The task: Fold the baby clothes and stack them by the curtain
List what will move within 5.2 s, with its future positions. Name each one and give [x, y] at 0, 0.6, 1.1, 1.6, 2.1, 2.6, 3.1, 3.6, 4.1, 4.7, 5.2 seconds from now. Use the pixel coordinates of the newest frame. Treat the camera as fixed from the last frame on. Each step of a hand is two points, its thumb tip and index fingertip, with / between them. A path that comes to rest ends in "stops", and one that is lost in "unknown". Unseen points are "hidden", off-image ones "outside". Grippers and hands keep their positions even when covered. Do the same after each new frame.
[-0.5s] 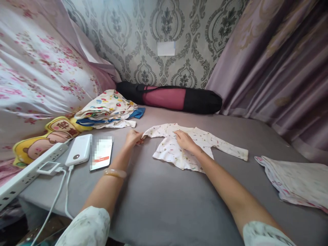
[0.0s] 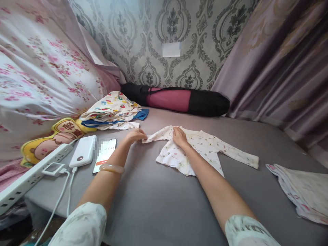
white patterned baby shirt: [190, 149] [191, 149] [191, 151] [191, 152] [191, 151] [190, 150] [186, 151] [182, 152] [185, 152] [188, 152] [189, 153]
left hand: [146, 139]/[146, 139] [147, 129]/[145, 126] [142, 126]/[147, 123] [143, 127]/[147, 126] [142, 127]/[147, 126] [143, 127]/[146, 127] [145, 127]/[145, 126] [146, 125]/[144, 127] [188, 129]/[189, 127] [212, 145]/[213, 140] [218, 152]/[215, 139]
right hand: [174, 132]/[172, 129] [172, 132]/[171, 128] [169, 132]/[171, 128] [168, 132]/[171, 127] [162, 149]/[169, 139] [160, 151]/[167, 141] [180, 142]/[180, 136] [221, 142]/[218, 140] [252, 158]/[248, 155] [252, 149]/[250, 148] [256, 141]/[257, 143]

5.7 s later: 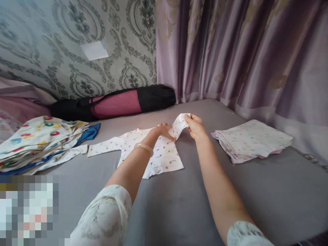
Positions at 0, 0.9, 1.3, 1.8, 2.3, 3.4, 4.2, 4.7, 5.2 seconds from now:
left hand: [176, 141]/[173, 128] [138, 137]/[138, 134] [140, 136]/[139, 133] [143, 136]/[145, 133] [141, 141]/[143, 135] [140, 140]/[143, 137] [142, 143]/[143, 141] [127, 140]/[127, 137] [110, 143]/[113, 142]

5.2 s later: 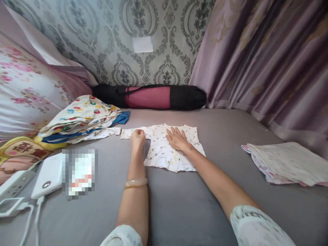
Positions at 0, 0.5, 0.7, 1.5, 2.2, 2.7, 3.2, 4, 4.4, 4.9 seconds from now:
left hand: [142, 131]/[143, 131] [128, 134]/[120, 136] [128, 134]/[119, 136] [125, 125]/[124, 124] [164, 118]/[162, 118] [153, 122]/[154, 121] unknown
right hand: [167, 136]/[167, 130] [164, 131]/[163, 130] [155, 131]/[154, 131] [148, 139]/[153, 126] [183, 126]/[178, 129] [177, 135]/[177, 127] [186, 134]/[183, 123] [172, 137]/[170, 130] [174, 135]/[175, 129] [176, 136]/[176, 129]

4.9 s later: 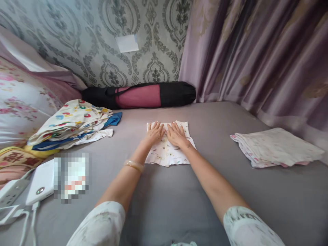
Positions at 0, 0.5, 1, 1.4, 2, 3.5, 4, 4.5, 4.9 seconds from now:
left hand: [164, 131]/[162, 125] [162, 132]/[160, 125] [160, 130]/[157, 123] [158, 130]/[155, 123] [165, 153]/[166, 141] [150, 154]/[147, 144] [143, 156]/[141, 147] [139, 159]/[148, 152] [139, 159]/[152, 153]
right hand: [167, 132]/[168, 125] [171, 133]/[168, 127] [174, 129]/[173, 124] [176, 129]/[177, 123] [171, 152]/[167, 142] [184, 154]/[183, 143] [194, 155]/[193, 147] [201, 157]/[190, 154] [197, 158]/[181, 153]

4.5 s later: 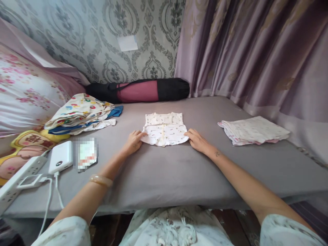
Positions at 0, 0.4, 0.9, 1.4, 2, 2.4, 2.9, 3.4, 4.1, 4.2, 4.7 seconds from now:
white patterned baby shirt: [164, 129] [164, 128] [163, 119] stops
left hand: [140, 141]/[147, 136] [140, 141]/[151, 137] [148, 120]/[150, 121] [148, 115]/[148, 119] [147, 115]/[147, 118] [146, 115]/[144, 116] [162, 119]/[162, 115] [161, 120]/[158, 115] [152, 120]/[149, 116] [153, 120]/[150, 115] [158, 120]/[155, 115]
right hand: [191, 139]/[183, 137] [189, 139]/[176, 136] [183, 123]/[175, 119] [181, 116]/[176, 113] [182, 114]/[182, 115] [183, 114]/[184, 115] [163, 119]/[162, 114] [165, 120]/[164, 115] [175, 119]/[177, 114] [175, 118]/[177, 114] [171, 118]/[173, 114]

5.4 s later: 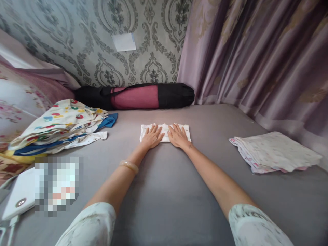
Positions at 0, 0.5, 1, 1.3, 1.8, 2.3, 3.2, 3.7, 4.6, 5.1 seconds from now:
left hand: [164, 134]/[162, 128] [164, 133]/[162, 127] [162, 133]/[163, 128] [147, 132]/[146, 127] [138, 135]/[137, 131] [137, 136]/[137, 131] [136, 134]/[136, 129] [138, 134]/[139, 129] [143, 139]/[146, 133] [143, 139]/[147, 134]
right hand: [168, 132]/[169, 126] [167, 131]/[168, 126] [164, 132]/[164, 126] [163, 131]/[163, 125] [158, 132]/[159, 127] [152, 131]/[153, 125] [137, 134]/[139, 128] [142, 131]/[141, 124] [155, 131]/[154, 125] [158, 132]/[157, 126]

